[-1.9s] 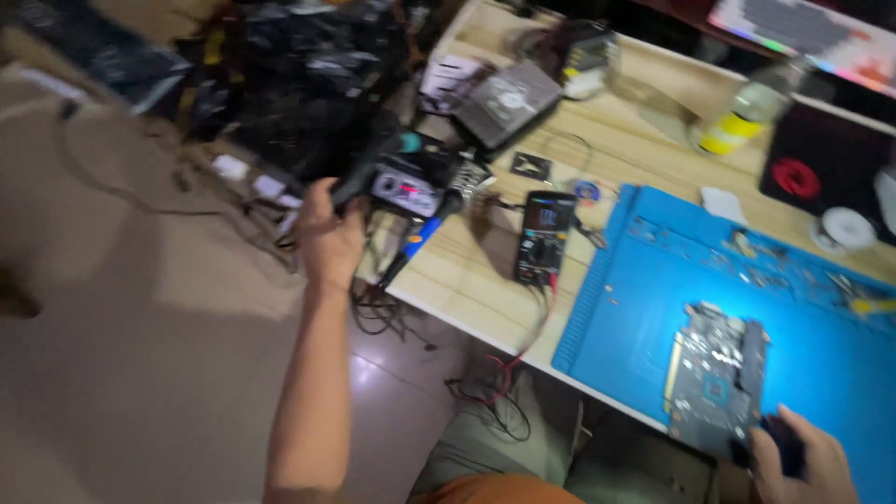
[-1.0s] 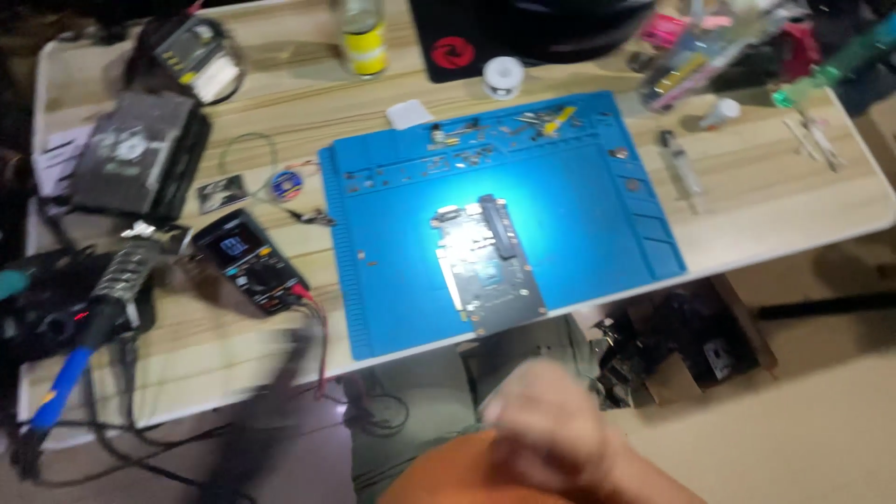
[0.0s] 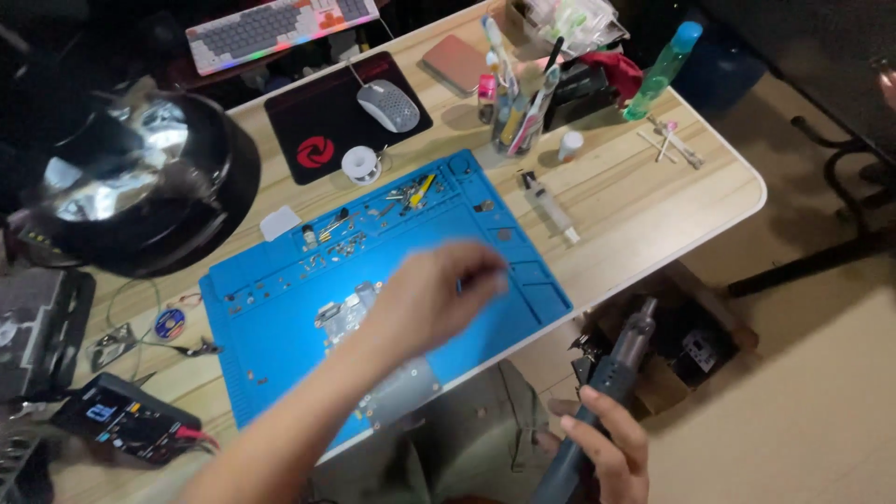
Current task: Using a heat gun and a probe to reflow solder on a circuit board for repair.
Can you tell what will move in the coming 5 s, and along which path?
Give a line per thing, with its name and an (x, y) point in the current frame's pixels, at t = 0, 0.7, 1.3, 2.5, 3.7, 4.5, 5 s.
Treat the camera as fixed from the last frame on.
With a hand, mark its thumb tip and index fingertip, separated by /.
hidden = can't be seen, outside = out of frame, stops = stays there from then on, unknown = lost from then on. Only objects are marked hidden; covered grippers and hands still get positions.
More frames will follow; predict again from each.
black hot air gun: (599, 406) (589, 388) (589, 377) (593, 390) (590, 391) (591, 397) (593, 398)
black tweezers: (552, 62) (552, 62) (552, 62) (520, 9) (476, 217) stops
left hand: (503, 281)/(507, 272) (528, 106)/(506, 81) (472, 93)/(483, 63) outside (544, 95)/(475, 34) (514, 66)/(519, 58) (518, 72)/(531, 59)
right hand: (540, 446)/(559, 419) (530, 438)/(552, 386) (529, 416)/(547, 384) (535, 439)/(550, 396) (531, 456)/(554, 399) (531, 459)/(551, 410) (537, 465)/(567, 406)

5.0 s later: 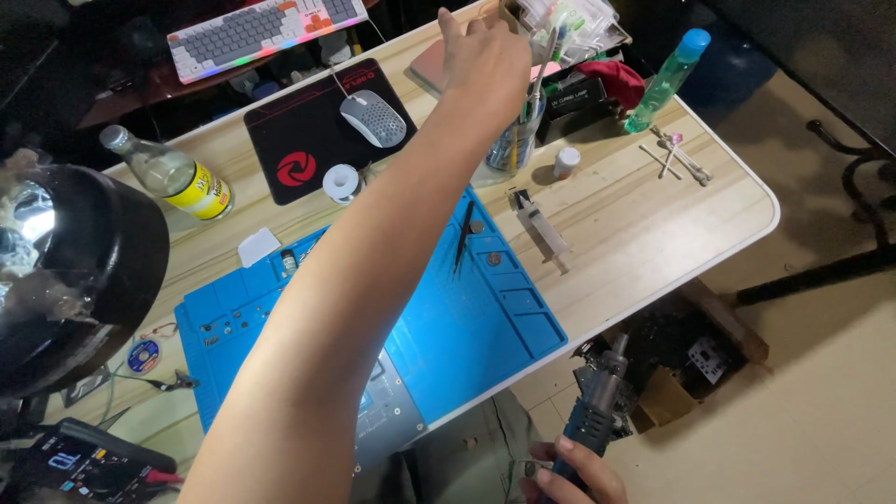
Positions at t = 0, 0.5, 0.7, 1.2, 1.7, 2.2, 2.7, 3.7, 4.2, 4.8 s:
black hot air gun: (582, 437) (576, 438) (576, 452) (525, 483) (468, 463) (370, 418) (352, 391) (387, 424) (384, 420) (390, 431)
gray metal tweezers (probe): hidden (488, 38) (444, 73) (218, 401) (210, 442) (231, 408) (261, 360) (310, 347) (319, 346) (273, 374)
left hand: (504, 82)/(517, 68) (421, 0)/(449, 18) (383, 35)/(393, 43) (181, 388)/(191, 376) (234, 435)/(210, 421) (255, 405)/(236, 397) (274, 361)/(260, 352) (293, 356)/(294, 335) (309, 353)/(303, 329) (179, 383)/(197, 359)
right hand: outside/(554, 447) (514, 498)/(543, 447) (511, 499)/(532, 473) outside/(499, 488) (434, 502)/(472, 397) (319, 442)/(357, 374) (304, 416)/(330, 356) (344, 444)/(386, 385) (344, 445)/(378, 387) (347, 452)/(382, 393)

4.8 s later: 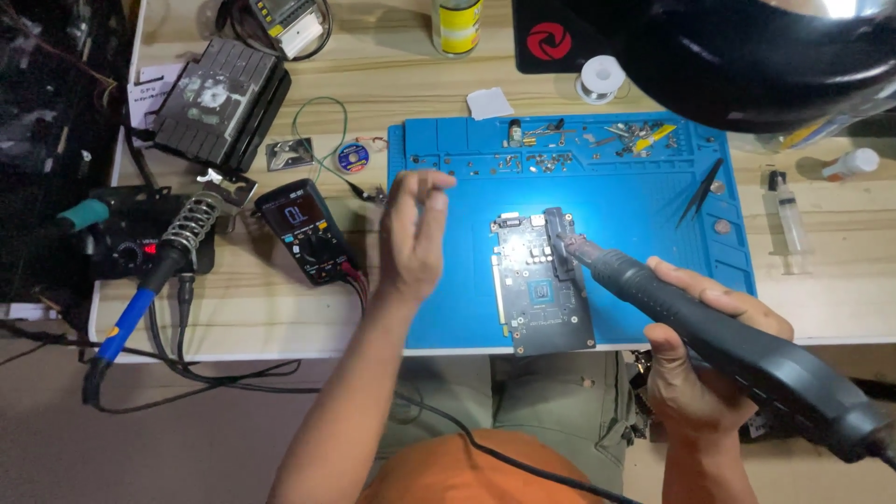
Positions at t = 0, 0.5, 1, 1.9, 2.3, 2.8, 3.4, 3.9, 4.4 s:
black hot air gun: (721, 339) (703, 345) (703, 361) (689, 409) (698, 415) stops
gray metal tweezers (probe): (464, 234) (420, 238) (421, 241) (440, 252) (438, 174) (422, 194) (438, 250) (438, 182) (425, 170)
left hand: (444, 199)/(454, 185) (420, 252)/(409, 228) (410, 255)/(408, 237) (413, 254)/(407, 249) (411, 186)/(410, 180) (409, 211)/(404, 207) (396, 249)/(403, 257) (401, 178)/(406, 189) (388, 171)/(394, 184)
right hand: (652, 337)/(710, 301) (644, 344)/(706, 311) (644, 362)/(706, 330) (644, 410)/(710, 387) (650, 418)/(717, 389) (658, 409)/(725, 380) (660, 414)/(729, 396) (647, 412)/(721, 396) (649, 414)/(720, 396)

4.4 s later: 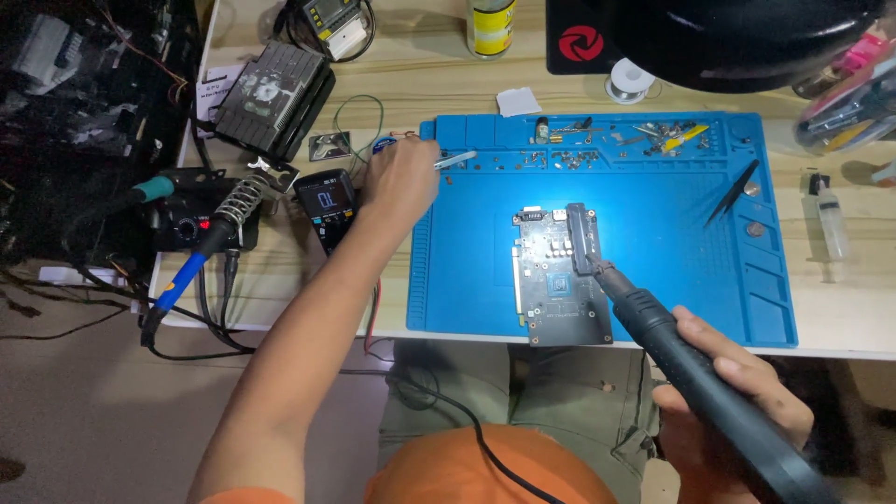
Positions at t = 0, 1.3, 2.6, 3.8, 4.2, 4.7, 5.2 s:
black hot air gun: (704, 384) (710, 289) (681, 260) (686, 256) (675, 257) (665, 253) (667, 251)
gray metal tweezers (probe): (454, 161) (508, 168) (523, 211) (520, 191) (517, 198) stops
left hand: (419, 161)/(423, 174) (505, 193)/(496, 189) (549, 220)/(535, 214) (530, 206)/(517, 204) (529, 205)/(526, 195) (534, 210)/(530, 199) (539, 213)/(532, 197)
right hand: (655, 389)/(727, 371) (636, 286)/(696, 259) (617, 265)/(667, 234) (625, 262)/(676, 229) (615, 259)/(660, 227) (609, 256)/(651, 225) (610, 255)/(650, 224)

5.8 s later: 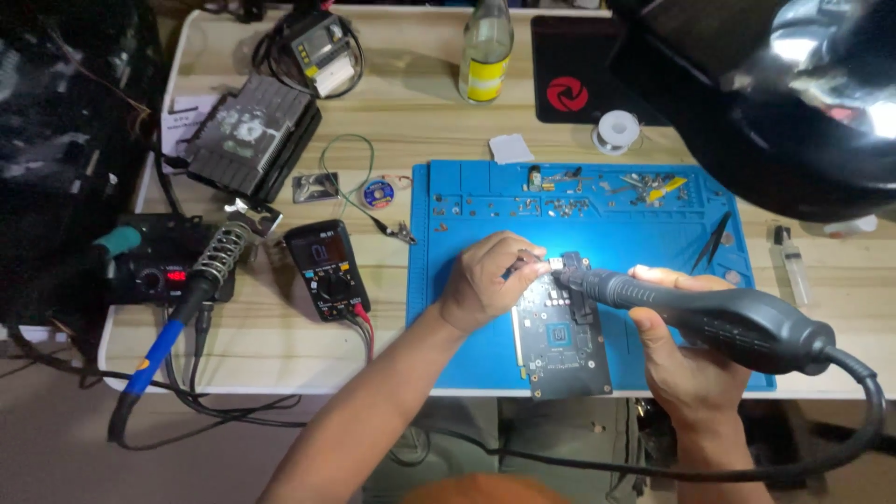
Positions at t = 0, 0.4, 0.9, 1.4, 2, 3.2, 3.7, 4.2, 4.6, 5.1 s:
gray metal tweezers (probe): (517, 266) (523, 266) (521, 262) (523, 249) (521, 246) (517, 255) (519, 253) (519, 253) (520, 253) (520, 261)

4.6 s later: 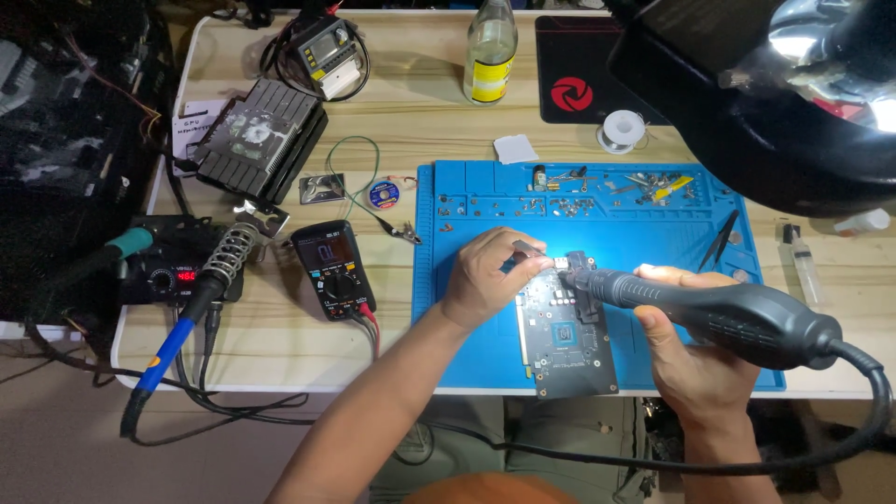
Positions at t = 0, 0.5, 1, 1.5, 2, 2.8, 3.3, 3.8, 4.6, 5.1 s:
right hand: (637, 305)/(661, 281) (636, 308)/(662, 282) (638, 310)/(674, 282) stops

